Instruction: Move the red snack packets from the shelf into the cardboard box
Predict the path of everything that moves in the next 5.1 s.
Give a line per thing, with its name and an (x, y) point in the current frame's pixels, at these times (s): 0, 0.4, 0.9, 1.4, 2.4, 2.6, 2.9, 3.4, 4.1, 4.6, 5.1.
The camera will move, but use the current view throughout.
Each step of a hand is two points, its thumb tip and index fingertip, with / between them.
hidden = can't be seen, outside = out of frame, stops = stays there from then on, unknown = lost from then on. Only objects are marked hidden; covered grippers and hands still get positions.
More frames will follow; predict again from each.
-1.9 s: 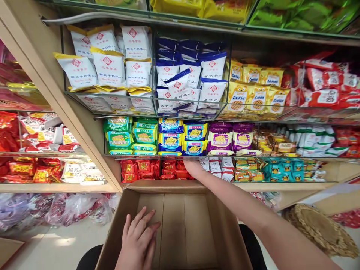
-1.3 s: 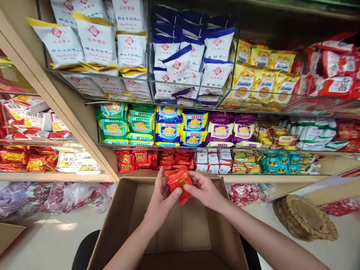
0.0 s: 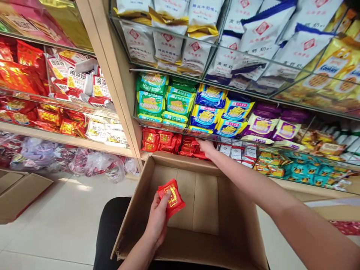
red snack packets with gold print: (172, 198) (177, 195) (174, 195) (176, 199) (179, 212) stops
red snack packet: hidden (188, 180) (181, 203) (182, 205) (193, 220) (193, 220) (193, 220) hidden hidden hidden hidden
red snack packet: hidden hidden hidden (215, 165) (200, 206) stops
red snack packet: hidden hidden hidden hidden hidden hidden (201, 143) (196, 218) stops
left hand: (171, 190)/(170, 191) (172, 186)/(174, 182) (179, 191)/(173, 184) (180, 195)/(178, 191) (183, 196)/(177, 189) (183, 196)/(179, 190) (183, 193)/(179, 189) (174, 186)/(173, 185) (179, 190)/(177, 187) (180, 193)/(178, 188) unknown
right hand: (196, 136)/(195, 138) (189, 182)/(192, 178) (200, 156)/(201, 147) (220, 173)/(217, 158) unknown

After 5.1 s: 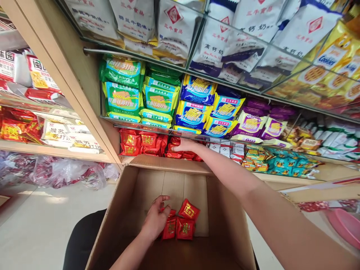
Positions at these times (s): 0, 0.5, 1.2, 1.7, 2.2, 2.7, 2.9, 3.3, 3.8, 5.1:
bunch of red snack packets: (179, 150) (179, 150) (173, 220) (175, 219) stops
red snack packet: hidden hidden hidden hidden hidden (168, 210) (163, 209) (170, 210) (173, 208) (153, 203)
right hand: (172, 149)/(172, 141) (186, 159)/(184, 142) (182, 235)/(176, 201) (178, 151)/(174, 147) (173, 149)/(171, 138) (180, 204)/(178, 192) (195, 162)/(191, 164) (198, 138)/(196, 137) (199, 139)/(198, 138) (177, 152)/(176, 151)

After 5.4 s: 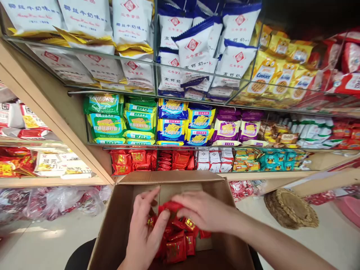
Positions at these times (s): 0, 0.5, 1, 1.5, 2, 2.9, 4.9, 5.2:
cardboard box: (169, 229) (169, 229) (173, 207) (170, 223) stops
red snack packet: (170, 208) (180, 195) (174, 161) (169, 162) (160, 169) (133, 175) hidden hidden
left hand: (164, 211)/(162, 198) (149, 194)/(150, 197) (139, 190)/(138, 183) (139, 183)/(138, 183) (152, 172)/(150, 169) (128, 181)/(123, 181) unknown
right hand: (178, 209)/(169, 201) (186, 202)/(180, 194) (177, 161)/(174, 158) (174, 164)/(170, 156) (165, 168)/(163, 164) (164, 159)/(163, 161) (173, 159)/(171, 159) (182, 172)/(181, 169)

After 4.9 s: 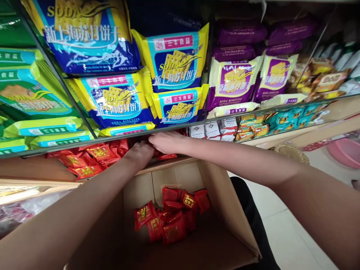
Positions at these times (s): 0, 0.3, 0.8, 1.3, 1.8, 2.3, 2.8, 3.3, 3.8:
red snack packet: hidden hidden hidden hidden hidden (170, 203) (166, 207) (173, 243) (159, 241)
right hand: (151, 146)/(150, 145) (168, 158)/(166, 155) (173, 157)/(171, 154) (174, 153)/(173, 151) (171, 150)/(170, 145) (177, 150)/(175, 146) (168, 218)/(169, 215) (178, 219)/(181, 225) (171, 236)/(171, 216)

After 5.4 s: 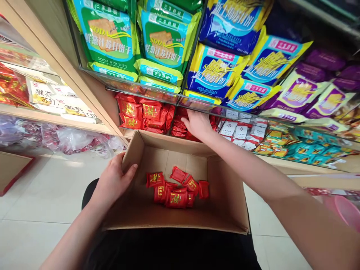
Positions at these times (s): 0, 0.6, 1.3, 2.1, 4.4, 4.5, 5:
red snack packet: (179, 175) (172, 176) (215, 189) (196, 194) (181, 118) stops
left hand: (136, 164)/(129, 154) (150, 169)/(144, 152) (201, 171)/(197, 185) (189, 170)/(199, 162) (140, 163)/(137, 157) (140, 162)/(137, 157) (143, 164)/(143, 151)
right hand: (182, 120)/(183, 116) (176, 188)/(174, 171) (229, 167)/(215, 178) (221, 191)/(217, 188) (183, 114)/(184, 114) (182, 136)/(183, 138) (180, 199)/(177, 193)

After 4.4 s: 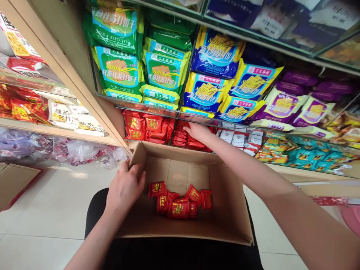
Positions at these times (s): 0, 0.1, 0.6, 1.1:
red snack packet: (193, 194) (193, 194) (194, 193) (187, 198)
left hand: (144, 172)/(141, 166) (144, 172)/(141, 167) (147, 173)/(147, 161) (179, 191)/(176, 181)
right hand: (183, 125)/(184, 125) (182, 146)/(184, 148) (182, 209)/(180, 202) (179, 200)/(179, 190)

